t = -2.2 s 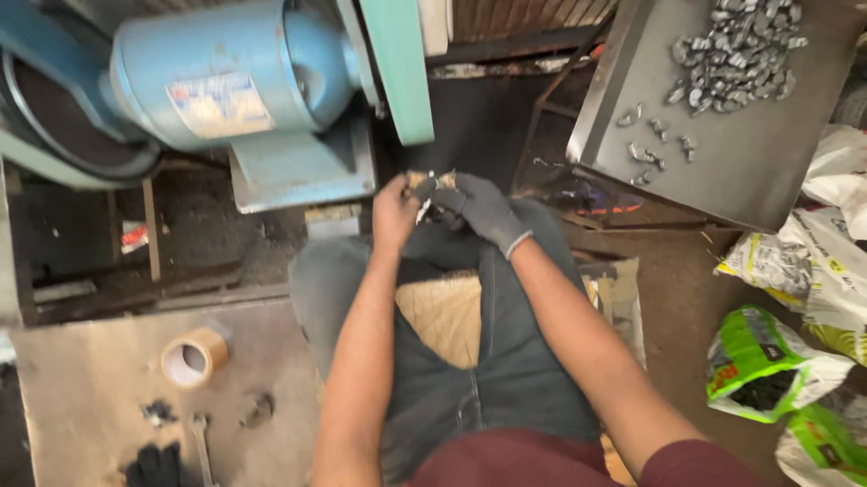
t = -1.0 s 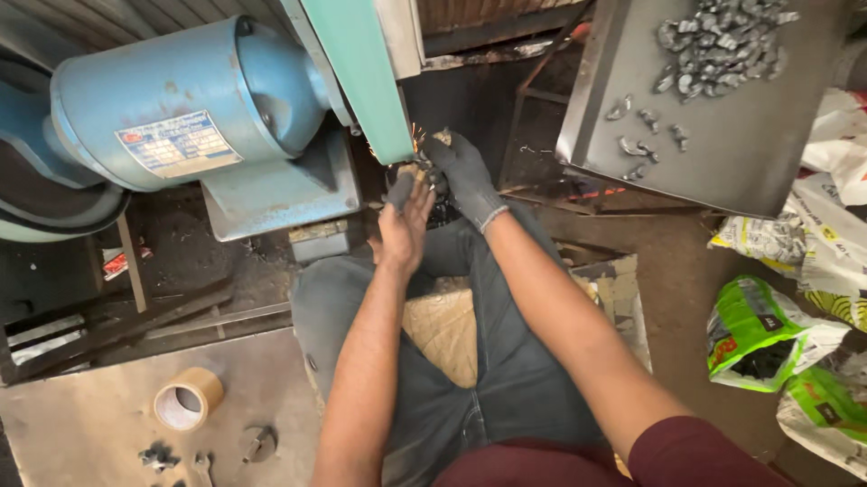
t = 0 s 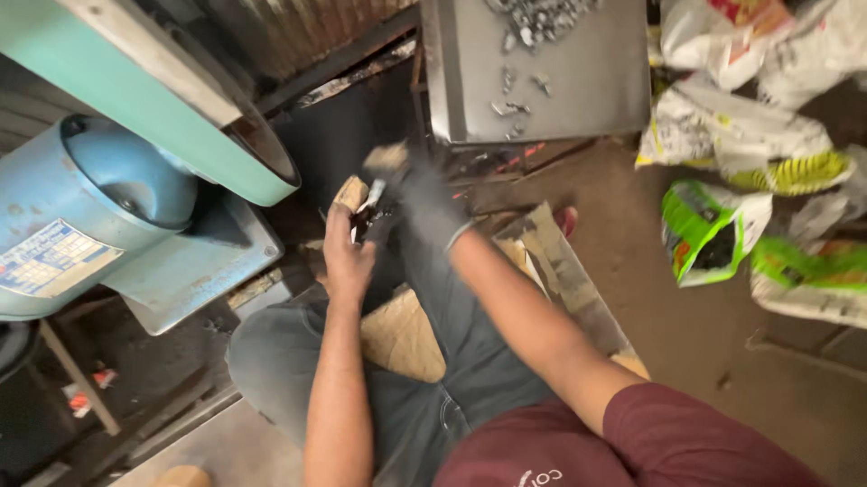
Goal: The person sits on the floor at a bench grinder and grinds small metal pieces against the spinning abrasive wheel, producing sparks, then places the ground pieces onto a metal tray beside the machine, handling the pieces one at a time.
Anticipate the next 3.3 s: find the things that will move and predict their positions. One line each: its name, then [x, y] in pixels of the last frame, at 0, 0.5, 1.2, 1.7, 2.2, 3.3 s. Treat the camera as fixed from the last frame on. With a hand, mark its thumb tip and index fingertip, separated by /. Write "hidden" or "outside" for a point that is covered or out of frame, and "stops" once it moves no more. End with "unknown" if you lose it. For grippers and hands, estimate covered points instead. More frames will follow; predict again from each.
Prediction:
small metal piece: [377, 188] [355, 229] [309, 207] [330, 218] [311, 204] [330, 219]
left hand: [360, 241]/[347, 208] [335, 248]/[328, 228] [315, 234]/[319, 217] [325, 248]/[324, 223] [319, 223]/[314, 208] [323, 236]/[317, 221]
right hand: [384, 163]/[380, 154] [364, 252]/[367, 235] [317, 222]/[322, 228] [335, 233]/[334, 230] [326, 219]/[331, 211] [338, 234]/[335, 222]

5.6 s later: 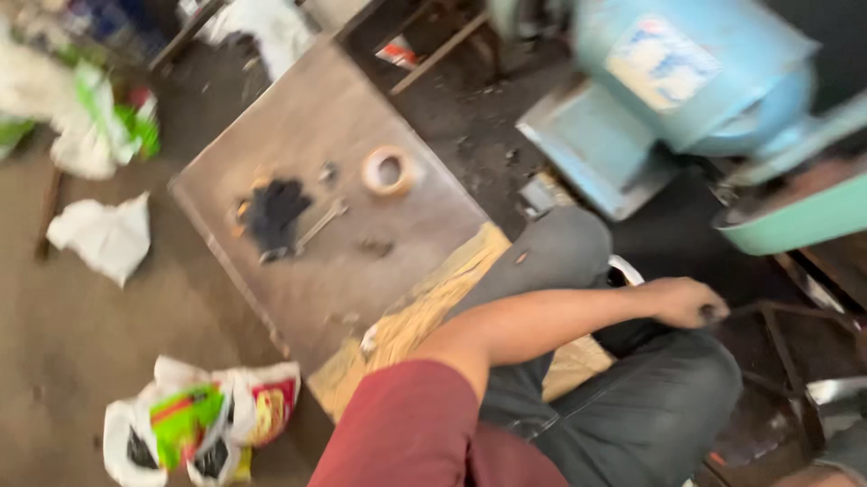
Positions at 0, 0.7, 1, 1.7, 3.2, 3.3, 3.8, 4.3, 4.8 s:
small metal piece: hidden [692, 303] [704, 275] [714, 274] [709, 281] [709, 280] [731, 249] [722, 282] [759, 266]
left hand: [722, 332]/[751, 317] [657, 292]/[682, 268] [652, 251]/[656, 245] [638, 269]/[656, 258] [647, 262]/[658, 253] [643, 260]/[660, 251] [664, 244]/[667, 236] [646, 251]/[655, 245] [662, 241]/[687, 247]
right hand: [821, 291]/outside [662, 315]/[668, 302] [673, 277]/[656, 281] [674, 282]/[666, 281] [682, 284]/[690, 272] [675, 285]/[671, 279] [691, 258]/[680, 257] [692, 276]/[707, 266] [730, 253]/[726, 246]

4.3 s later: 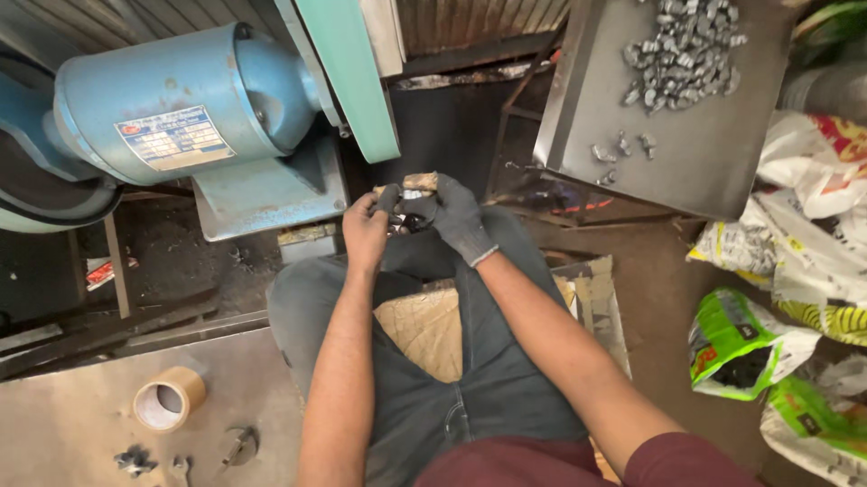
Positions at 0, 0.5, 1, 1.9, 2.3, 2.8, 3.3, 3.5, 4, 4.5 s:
small metal piece: [410, 193] [408, 168] hidden hidden hidden hidden hidden hidden hidden hidden
small metal piece: [601, 153] [601, 153] [602, 148] [401, 211] [394, 177] [406, 196] [407, 171] [410, 165] [402, 199] [390, 171]
left hand: [384, 205]/[385, 194] [374, 196]/[393, 177] [424, 241]/[424, 218] [399, 219]/[371, 186] [383, 211]/[387, 193] [397, 215]/[398, 204] [385, 199]/[399, 181] [386, 198]/[398, 178] [385, 213]/[386, 197] [387, 192]/[379, 179]
right hand: [409, 197]/[409, 180] [413, 153]/[407, 150] [594, 157]/[600, 139] [413, 234]/[411, 227] [394, 195]/[395, 194] [412, 212]/[412, 188] [416, 160]/[410, 159] [420, 163]/[413, 159] [409, 213]/[407, 214] [405, 186]/[402, 187]

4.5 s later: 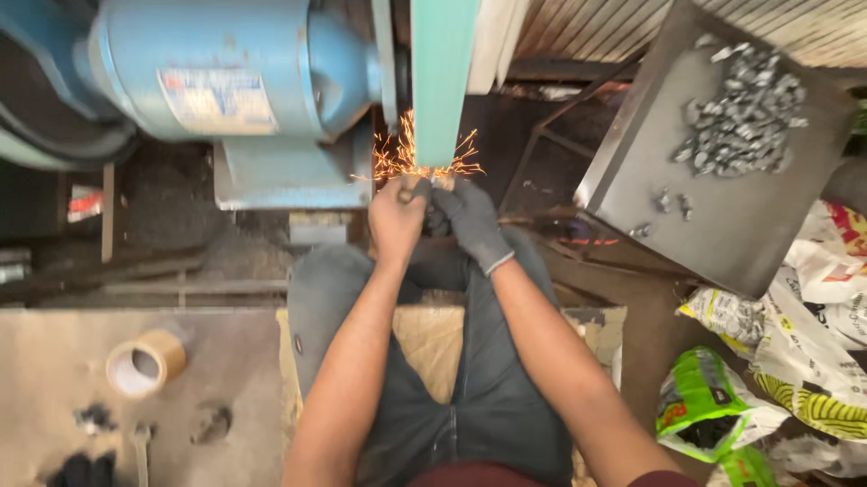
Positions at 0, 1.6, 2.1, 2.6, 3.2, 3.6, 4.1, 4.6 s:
small metal piece: [664, 200] hidden hidden [434, 212] [425, 178] [444, 191] hidden hidden
left hand: [417, 193]/[411, 178] [501, 215]/[510, 191] [446, 219]/[418, 187] [431, 221]/[429, 194] [400, 208]/[413, 193] [420, 217]/[425, 192] [444, 165]/[434, 141] [448, 192]/[456, 174]

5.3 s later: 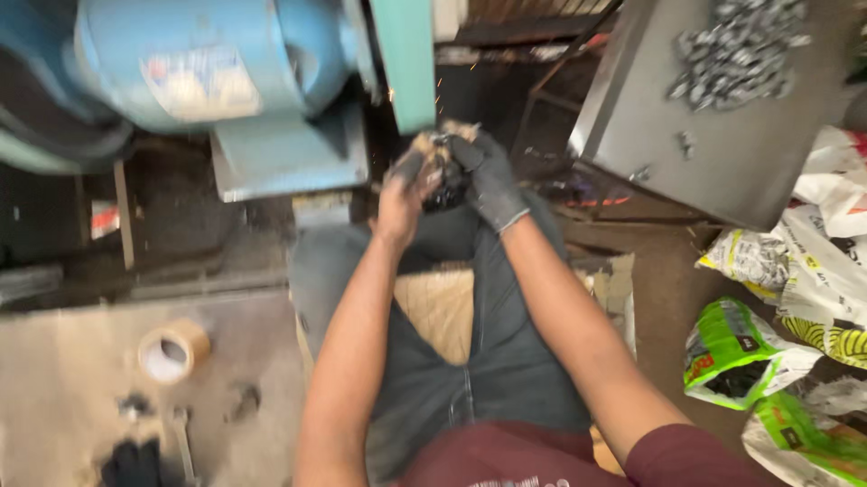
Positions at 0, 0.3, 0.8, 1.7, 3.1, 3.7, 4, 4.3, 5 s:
small metal piece: [439, 141] [436, 171] [426, 148] [432, 141] hidden hidden hidden hidden hidden
small metal piece: [685, 143] [685, 143] [685, 143] [685, 143] [431, 169] [420, 151] [445, 177] [437, 140] [434, 174]
left hand: [409, 169]/[421, 149] [417, 185]/[415, 167] [409, 174]/[409, 161] [400, 173]/[419, 156] [401, 186]/[401, 167] [409, 178]/[412, 162] [414, 184]/[417, 184] [406, 173]/[420, 157] [410, 185]/[408, 168]
right hand: [451, 146]/[444, 134] [434, 196]/[430, 196] [431, 160]/[431, 163] [440, 124]/[437, 123] [427, 195]/[430, 194] [419, 179]/[422, 163] [440, 182]/[434, 163] [443, 138]/[439, 145] [433, 188]/[430, 187]

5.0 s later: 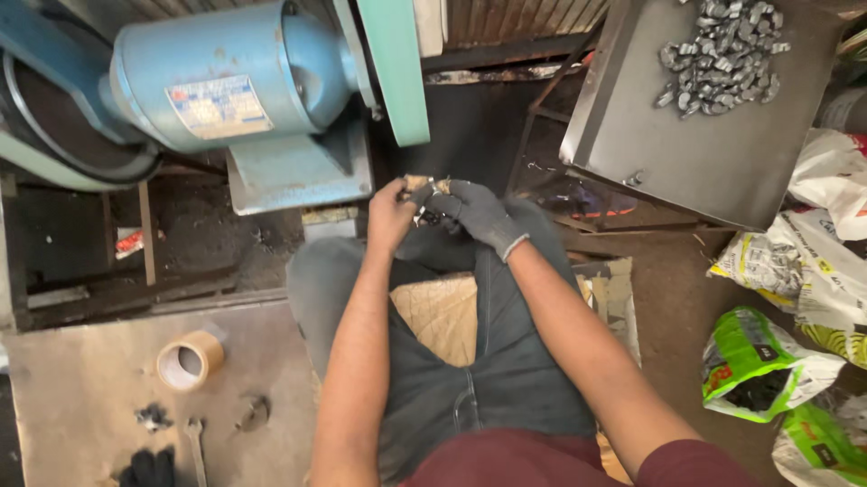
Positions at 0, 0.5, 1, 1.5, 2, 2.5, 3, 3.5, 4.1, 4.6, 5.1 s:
small metal piece: [433, 185] [418, 159] [441, 179] [442, 155] hidden hidden hidden hidden hidden hidden hidden
small metal piece: [634, 177] [634, 177] [634, 177] [634, 177] [572, 186] [507, 194] [440, 203] [427, 181] [437, 181] [434, 154] [437, 186]
left hand: [413, 199]/[411, 183] [409, 180]/[406, 174] [417, 191]/[424, 174] [405, 190]/[417, 181] [483, 220]/[487, 193] [454, 204]/[443, 181] [448, 195]/[432, 166] [408, 194]/[411, 178] [421, 201]/[423, 190] [409, 183]/[425, 174] [419, 197]/[421, 184]
right hand: [435, 200]/[432, 200] [425, 177]/[431, 180] [445, 168]/[446, 159] [460, 156]/[458, 149] [615, 149]/[632, 137] [458, 216]/[470, 177] [457, 216]/[452, 197] [424, 191]/[426, 197] [435, 197]/[439, 179] [444, 147]/[436, 148] [435, 204]/[439, 194]

